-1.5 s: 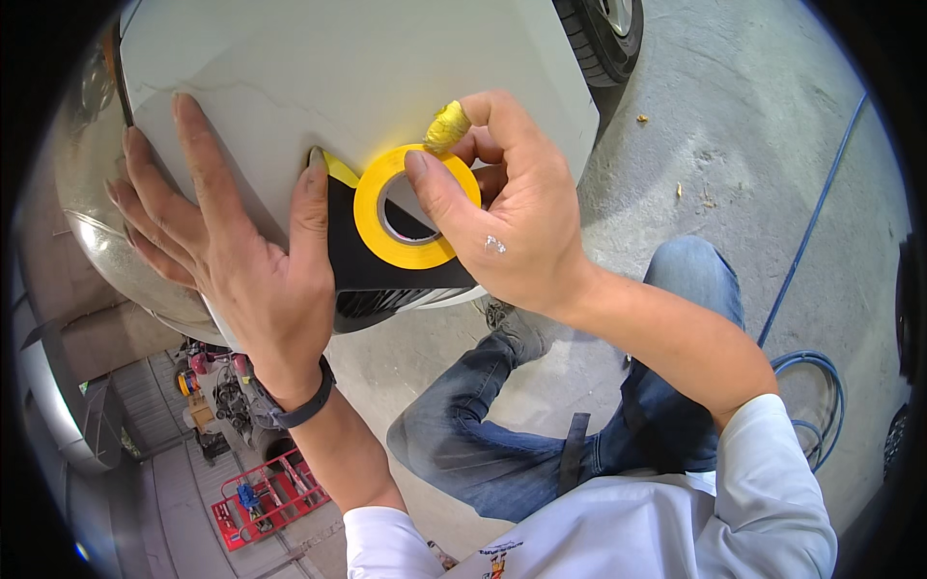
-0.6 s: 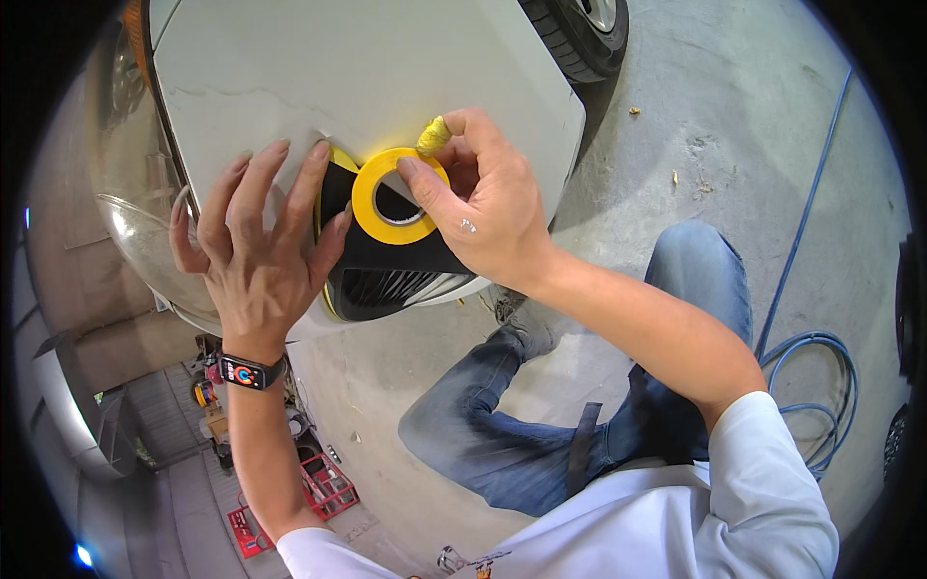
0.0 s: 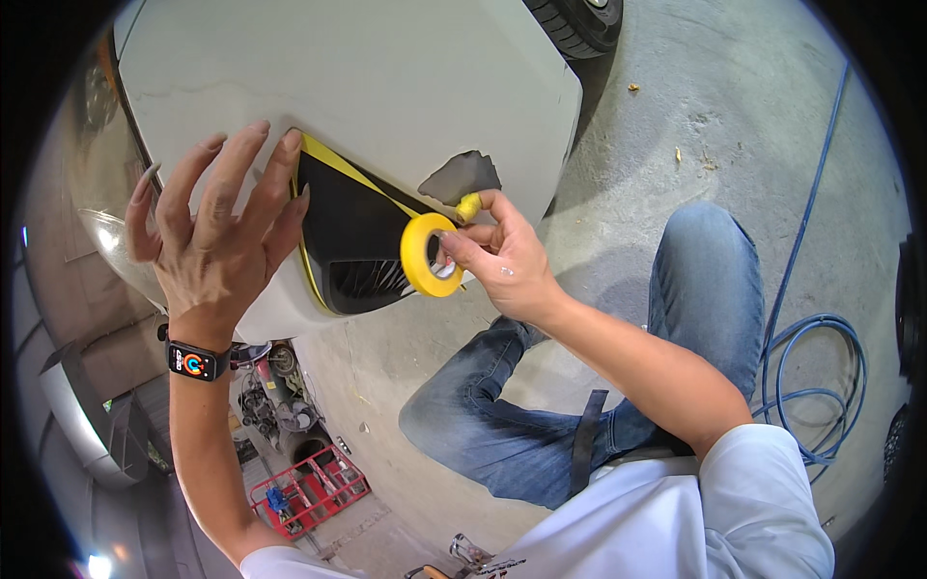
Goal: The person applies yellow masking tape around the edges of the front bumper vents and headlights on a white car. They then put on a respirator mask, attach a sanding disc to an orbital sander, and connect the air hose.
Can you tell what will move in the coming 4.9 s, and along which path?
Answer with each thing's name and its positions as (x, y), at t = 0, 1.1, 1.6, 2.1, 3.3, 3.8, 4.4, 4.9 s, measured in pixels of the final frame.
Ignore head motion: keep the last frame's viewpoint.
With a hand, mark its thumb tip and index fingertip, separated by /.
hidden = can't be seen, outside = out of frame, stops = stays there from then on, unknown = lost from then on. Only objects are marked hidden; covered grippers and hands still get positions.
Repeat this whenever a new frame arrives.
yellow masking tape roll: (433, 255) (467, 263) (483, 266) (489, 272) (481, 272) (494, 283) (485, 283) (508, 267)
left hand: (286, 189)/(293, 147) (328, 226)/(348, 181) (365, 249)/(397, 203) (378, 254)/(407, 209) (430, 265)/(448, 226) (441, 266)/(455, 232) (442, 268)/(468, 235) (450, 258)/(462, 232)
right hand: (436, 235)/(453, 215) (481, 260)/(504, 240) (489, 260)/(510, 238) (498, 264)/(516, 242) (492, 272)/(511, 250) (501, 279)/(521, 272) (493, 281)/(508, 269) (505, 277)/(505, 268)

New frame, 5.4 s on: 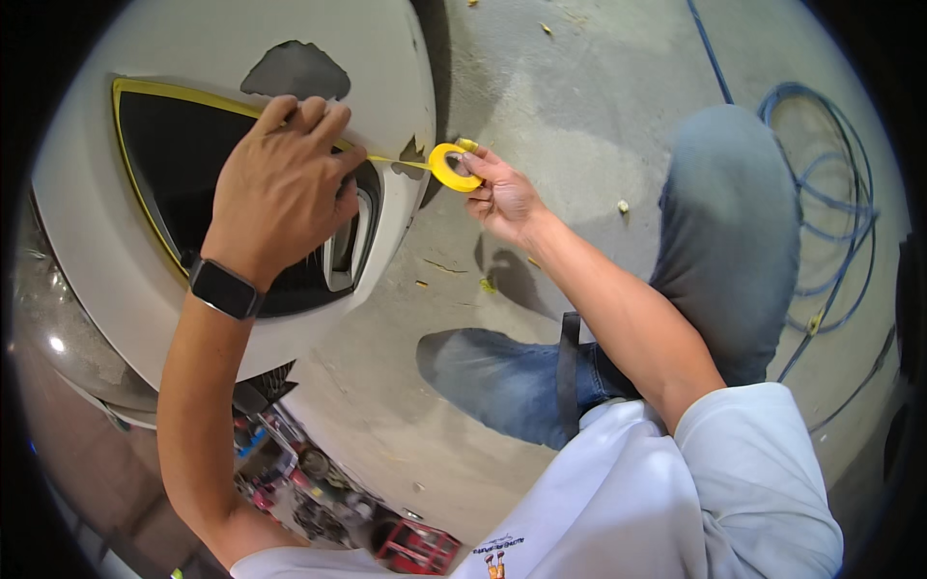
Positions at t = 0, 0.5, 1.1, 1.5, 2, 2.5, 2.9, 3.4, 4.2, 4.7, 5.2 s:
yellow masking tape roll: (456, 166) (432, 215) (420, 228) (412, 236) (418, 239) (395, 255) (418, 239) (406, 248) (377, 259) (356, 269) (363, 269)
left hand: (341, 183)/(351, 150) (338, 179)/(353, 141) (336, 183)/(359, 150) (340, 189)/(365, 156) (346, 175)/(361, 153) (348, 177)/(357, 157) (345, 184)/(357, 161) (345, 189)/(361, 163) (350, 203)/(365, 178) (350, 211)/(362, 186) (366, 259)/(377, 236)
right hand: (468, 155)/(465, 151) (438, 205)/(432, 194) (422, 217)/(416, 209) (414, 223)/(406, 215) (421, 226)/(411, 218) (396, 243)/(385, 233) (426, 226)/(412, 217) (410, 234)/(398, 226) (381, 248)/(383, 233) (359, 260)/(361, 244) (365, 260)/(363, 246)

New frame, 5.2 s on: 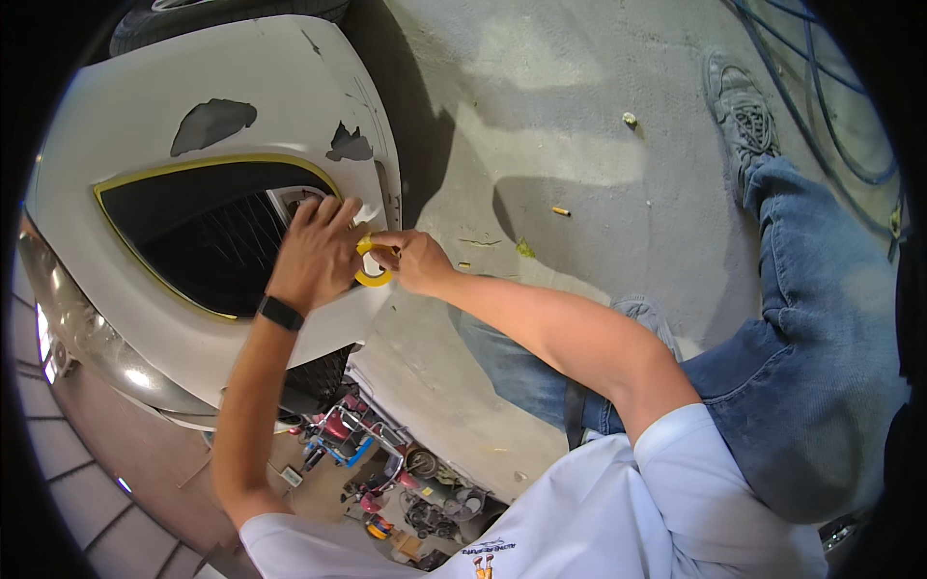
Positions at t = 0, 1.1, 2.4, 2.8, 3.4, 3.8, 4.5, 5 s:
yellow masking tape roll: (374, 263) (353, 343) (380, 290) (375, 295) (374, 300) (373, 295) (367, 289) (357, 309)
left hand: (357, 252)/(363, 229) (388, 251)/(399, 240) (311, 176)/(361, 179) (301, 196)/(364, 198) (338, 266)/(373, 274) (343, 276)/(374, 279) (366, 260)/(372, 272) (357, 259)/(368, 276)
right hand: (373, 255)/(371, 242) (356, 346)/(349, 343) (387, 297)/(392, 292) (387, 303)/(392, 300) (382, 308)/(383, 305) (385, 309)/(381, 301) (368, 307)/(363, 306) (360, 319)/(360, 318)

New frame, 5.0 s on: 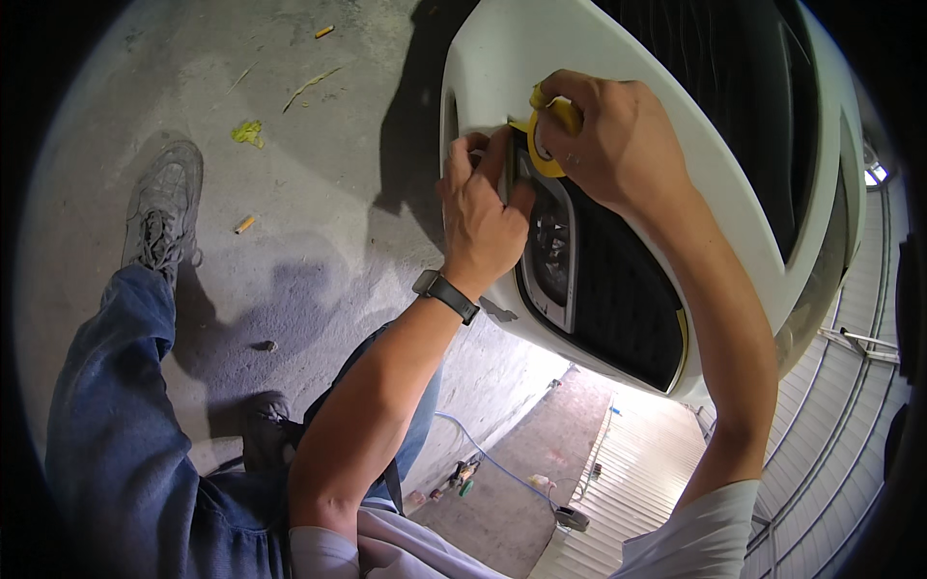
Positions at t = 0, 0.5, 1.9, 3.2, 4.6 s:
yellow masking tape roll: (550, 139) (552, 152) (706, 365) (658, 402) (655, 409)
left hand: (523, 186)/(511, 130) (497, 167)/(504, 121) (511, 169)/(527, 136) (622, 307)/(660, 293) (621, 279)/(669, 271)
right hand: (551, 114)/(551, 97) (556, 132)/(560, 113) (718, 351)/(720, 328) (669, 396)/(678, 387) (667, 404)/(671, 398)

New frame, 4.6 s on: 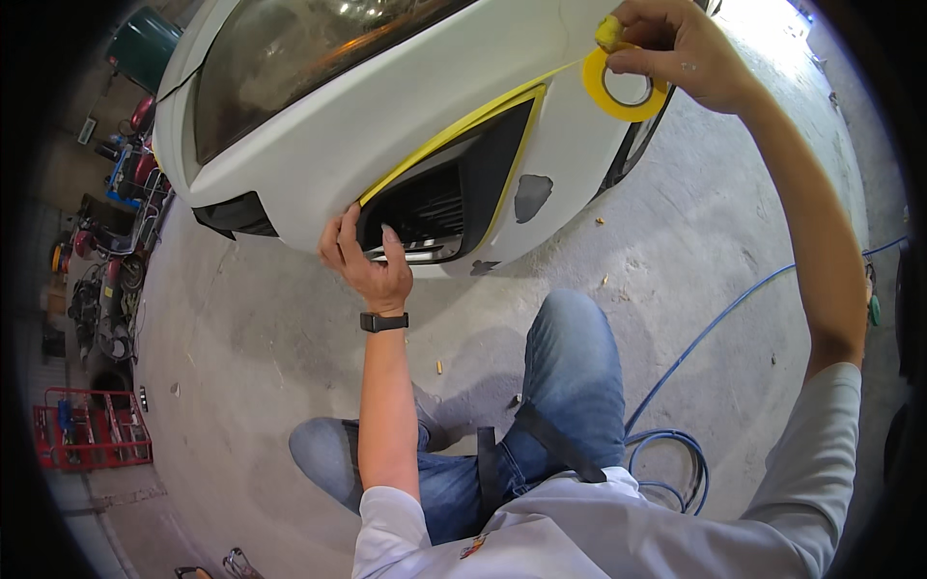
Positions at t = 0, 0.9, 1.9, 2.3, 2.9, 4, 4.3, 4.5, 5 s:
yellow masking tape roll: (626, 80) (622, 85) (599, 107) (580, 121) (521, 163) (525, 166) (509, 166) (508, 166) (501, 290)
left hand: (386, 228)/(356, 204) (412, 213)/(389, 178) (505, 141)/(524, 95) (515, 85)/(524, 43) (518, 84)/(523, 40) (487, 101)/(532, 81) (485, 98)/(529, 85) (483, 100)/(528, 95) (475, 96)/(525, 102)
right hand: (608, 58)/(607, 41) (609, 69)/(608, 60) (599, 90)/(589, 74) (584, 96)/(578, 83) (526, 138)/(522, 129) (528, 141)/(538, 133) (514, 142)/(522, 135) (514, 141)/(523, 132) (504, 276)/(511, 261)

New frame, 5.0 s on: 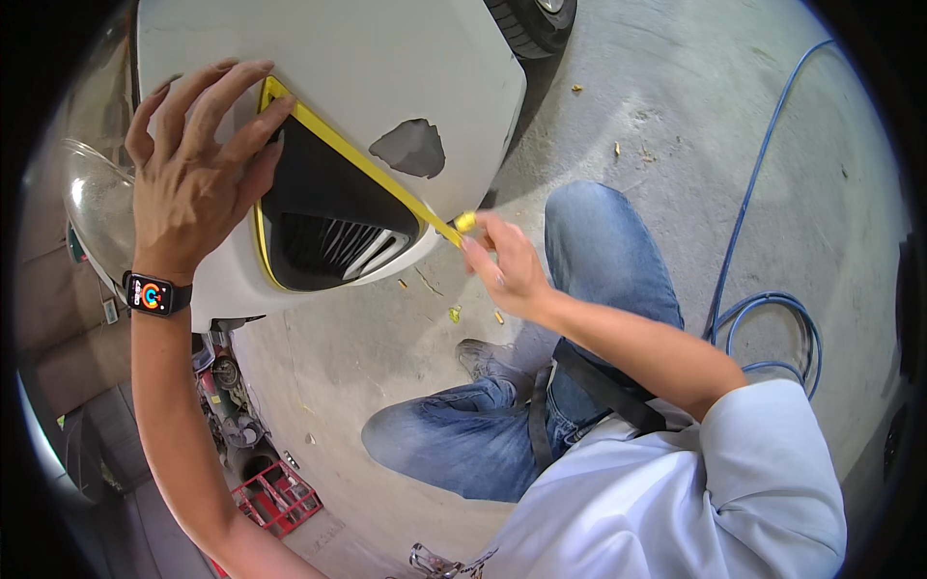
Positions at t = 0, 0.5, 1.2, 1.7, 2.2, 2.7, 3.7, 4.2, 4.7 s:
yellow masking tape roll: (466, 252) (459, 247) (447, 255) (436, 273) (427, 309) (449, 266) (422, 272) (449, 233) (438, 302)
left hand: (259, 137)/(291, 102) (265, 145)/(303, 108) (365, 226)/(384, 179) (402, 251)/(423, 220) (400, 261)/(415, 238) (422, 276)/(416, 259) (385, 251)/(373, 250) (283, 112)/(268, 103) (446, 319)/(436, 267)
right hand: (458, 238)/(461, 214) (458, 244)/(459, 249) (439, 241)/(438, 250) (417, 244)/(418, 261) (411, 284)/(412, 295) (444, 285)/(445, 218) (406, 306)/(423, 239) (438, 257)/(432, 254) (422, 335)/(419, 325)

